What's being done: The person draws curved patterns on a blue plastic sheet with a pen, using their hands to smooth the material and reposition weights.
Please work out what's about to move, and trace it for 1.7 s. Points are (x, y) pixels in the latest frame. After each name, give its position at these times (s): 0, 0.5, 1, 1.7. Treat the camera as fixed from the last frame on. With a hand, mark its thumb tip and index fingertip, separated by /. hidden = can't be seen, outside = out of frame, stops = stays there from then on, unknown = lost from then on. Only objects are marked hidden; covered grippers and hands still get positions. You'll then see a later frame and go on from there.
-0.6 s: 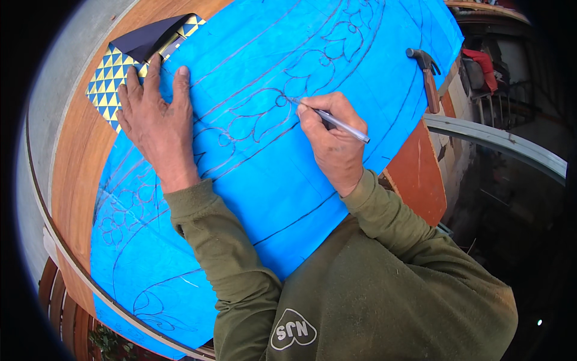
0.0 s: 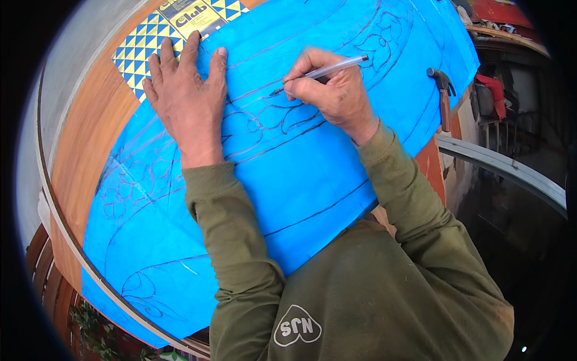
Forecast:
clear ballpoint pen: (320, 72) (309, 75) (318, 77) (340, 53)
right hand: (291, 83)/(295, 87) (282, 90)/(284, 91) (293, 95)/(294, 97) (314, 54)/(311, 52)

